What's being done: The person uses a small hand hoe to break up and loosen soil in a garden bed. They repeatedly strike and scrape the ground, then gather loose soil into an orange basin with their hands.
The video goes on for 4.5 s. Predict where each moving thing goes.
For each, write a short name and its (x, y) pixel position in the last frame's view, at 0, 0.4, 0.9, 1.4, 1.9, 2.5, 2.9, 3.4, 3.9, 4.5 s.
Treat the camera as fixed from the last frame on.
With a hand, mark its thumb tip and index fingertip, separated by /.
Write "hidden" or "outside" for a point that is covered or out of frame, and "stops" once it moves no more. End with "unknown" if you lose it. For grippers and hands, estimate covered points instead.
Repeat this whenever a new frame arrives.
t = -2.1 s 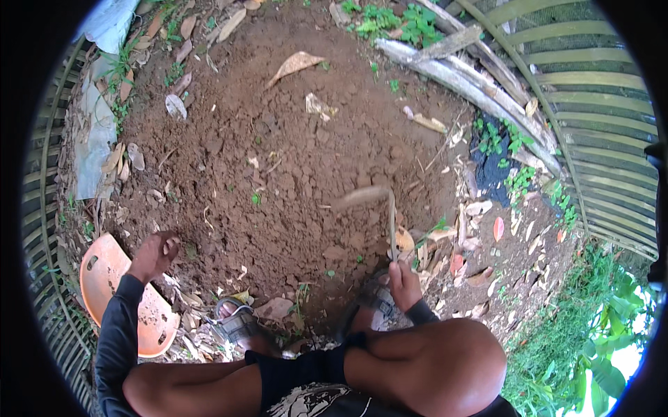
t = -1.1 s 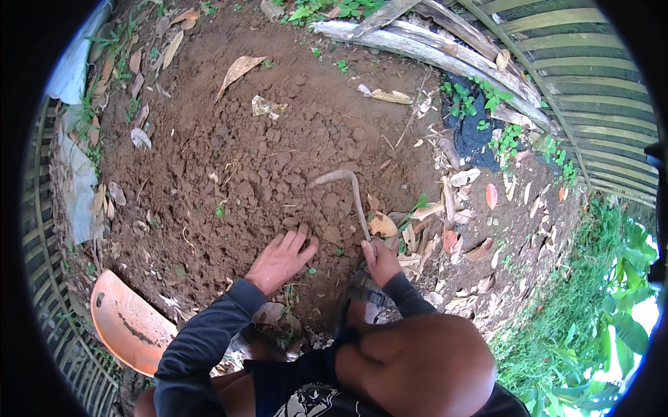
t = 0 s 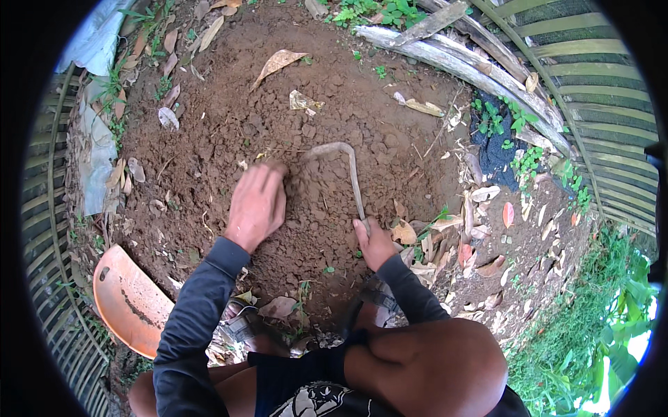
small hand hoe: (356, 188) (420, 188) (412, 194) stops
left hand: (279, 197)/(279, 162) (335, 181)/(326, 156) (319, 146)/(306, 143) (307, 153)/(299, 123) (323, 180)/(328, 161) (314, 169)/(325, 184) (317, 173)/(327, 174) (317, 166)/(314, 182) (309, 120)/(296, 113) (279, 138)/(270, 140)
right hand: (361, 218)/(367, 221) (410, 207)/(399, 223) (390, 212)/(390, 221) (383, 215)/(387, 220) stops

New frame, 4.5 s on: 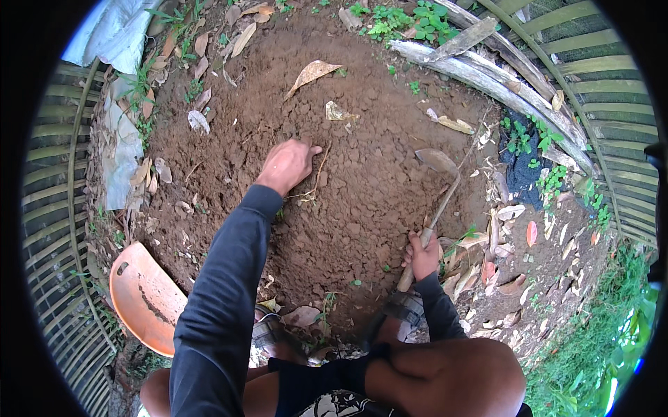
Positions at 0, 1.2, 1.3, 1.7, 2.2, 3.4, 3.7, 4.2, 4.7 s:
small hand hoe: (441, 206) (441, 206) (442, 204) (448, 197) (381, 222) (378, 232) (415, 140) (409, 159) (371, 180)
left hand: (312, 149)/(303, 150) (300, 161)/(300, 155) (301, 166)/(299, 158) (326, 189)/(314, 179) (280, 164)/(262, 143) (327, 119)/(341, 97) (267, 94)/(272, 86) (192, 182)/(195, 151) (209, 175)/(210, 163)
right hand: (411, 232)/(417, 235) (410, 232)/(415, 235) (409, 232)/(415, 234) (429, 222)/(425, 228) (371, 252)/(378, 250) (383, 272)/(397, 265) (411, 182)/(421, 182) (406, 199)/(409, 204) (370, 204)/(372, 214)

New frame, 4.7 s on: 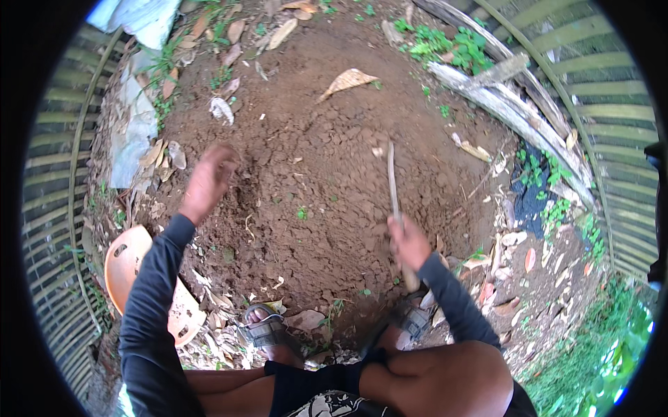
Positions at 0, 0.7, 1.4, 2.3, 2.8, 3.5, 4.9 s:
small hand hoe: (394, 195) (470, 157) (485, 172) (482, 188) stops
orange plastic basin: (149, 289) (158, 291) (191, 252) (190, 243) (188, 240) (188, 240) (189, 233)
left hand: (228, 167)/(231, 155) (176, 341)/(179, 345) (201, 330)/(194, 321) (166, 287)/(164, 285) (323, 232)/(304, 219) (277, 307)/(274, 294) (124, 256)/(102, 251)
right hand: (388, 218)/(388, 227) (464, 196)/(462, 200) (477, 199)/(481, 195) (382, 167)/(384, 163) (338, 150)/(335, 149) (348, 159)/(348, 157) (427, 208)/(430, 195)

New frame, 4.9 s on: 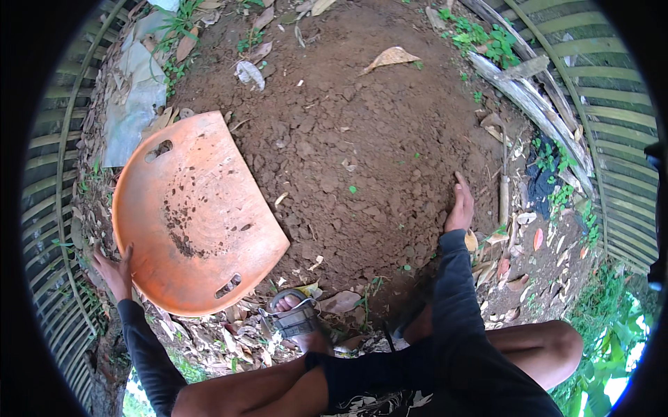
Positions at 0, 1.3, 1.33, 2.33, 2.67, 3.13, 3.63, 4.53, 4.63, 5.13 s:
orange plastic basin: (196, 215) (228, 212) (228, 211) (230, 208) (225, 208) (227, 207) (230, 206) (224, 222) stops
large pointed tan dry leaf: (390, 57) (390, 57) (390, 57) (390, 57) (390, 57) (390, 57) (390, 57) (318, 113) (288, 127) (275, 140)
left hand: (121, 246)/(95, 243) (158, 254)/(157, 235) (158, 251)/(156, 234) (153, 237)/(154, 222) (147, 237)/(147, 223) (148, 239)/(149, 219) (155, 237)/(154, 218) (159, 263)/(159, 260) (157, 260)/(157, 256) (170, 203)/(168, 197)
right hand: (458, 185)/(458, 174) (255, 200)/(249, 175) (300, 175)/(293, 155) (226, 194)/(223, 188) (430, 198)/(425, 188) (406, 212)/(405, 197) (240, 191)/(234, 185) (293, 148)/(285, 146) (261, 170)/(253, 168) (293, 174)/(290, 162)

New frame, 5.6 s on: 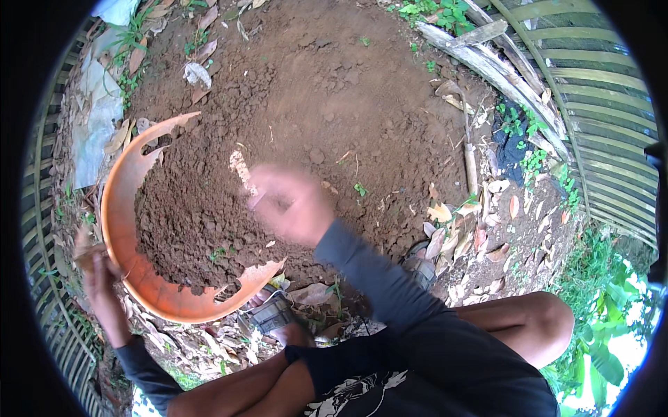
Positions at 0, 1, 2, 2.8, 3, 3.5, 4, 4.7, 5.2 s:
orange plastic basin: (188, 219) (184, 217) (176, 257) stops
left hand: (98, 262)/(103, 252) (142, 282)/(137, 271) (152, 327)/(143, 319) (215, 268)/(209, 245) (243, 228)/(222, 214) (258, 224)/(249, 211) (168, 243)/(171, 223) (225, 193)/(210, 186) (278, 242)/(260, 229)
right hand: (264, 205)/(258, 193) (307, 199)/(302, 177) (285, 151)/(283, 135) (226, 114)/(220, 120) (238, 159)/(232, 166) (281, 191)/(268, 191) (200, 193)/(184, 206) (219, 153)/(210, 146) (293, 215)/(282, 212)

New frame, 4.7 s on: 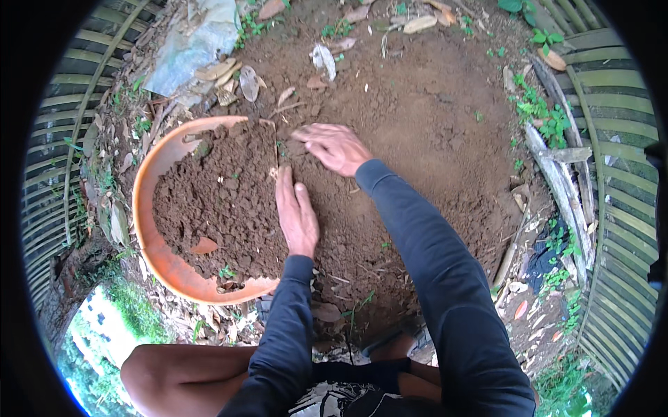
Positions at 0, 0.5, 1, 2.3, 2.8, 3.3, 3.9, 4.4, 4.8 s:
left hand: (303, 185)/(288, 169) (325, 251)/(312, 231) (332, 252)/(327, 235) (330, 265)/(306, 242) (381, 243)/(359, 219) (344, 203)/(319, 181) (361, 227)/(356, 213) (141, 205)/(148, 187) (275, 147)/(275, 142)
right hand: (311, 144)/(304, 132) (351, 235)/(341, 227) (362, 238)/(343, 229) (492, 228)/(495, 213) (432, 229)/(433, 210) (457, 191)/(458, 176) (390, 222)/(375, 208) (213, 189)/(208, 165) (481, 221)/(488, 212)

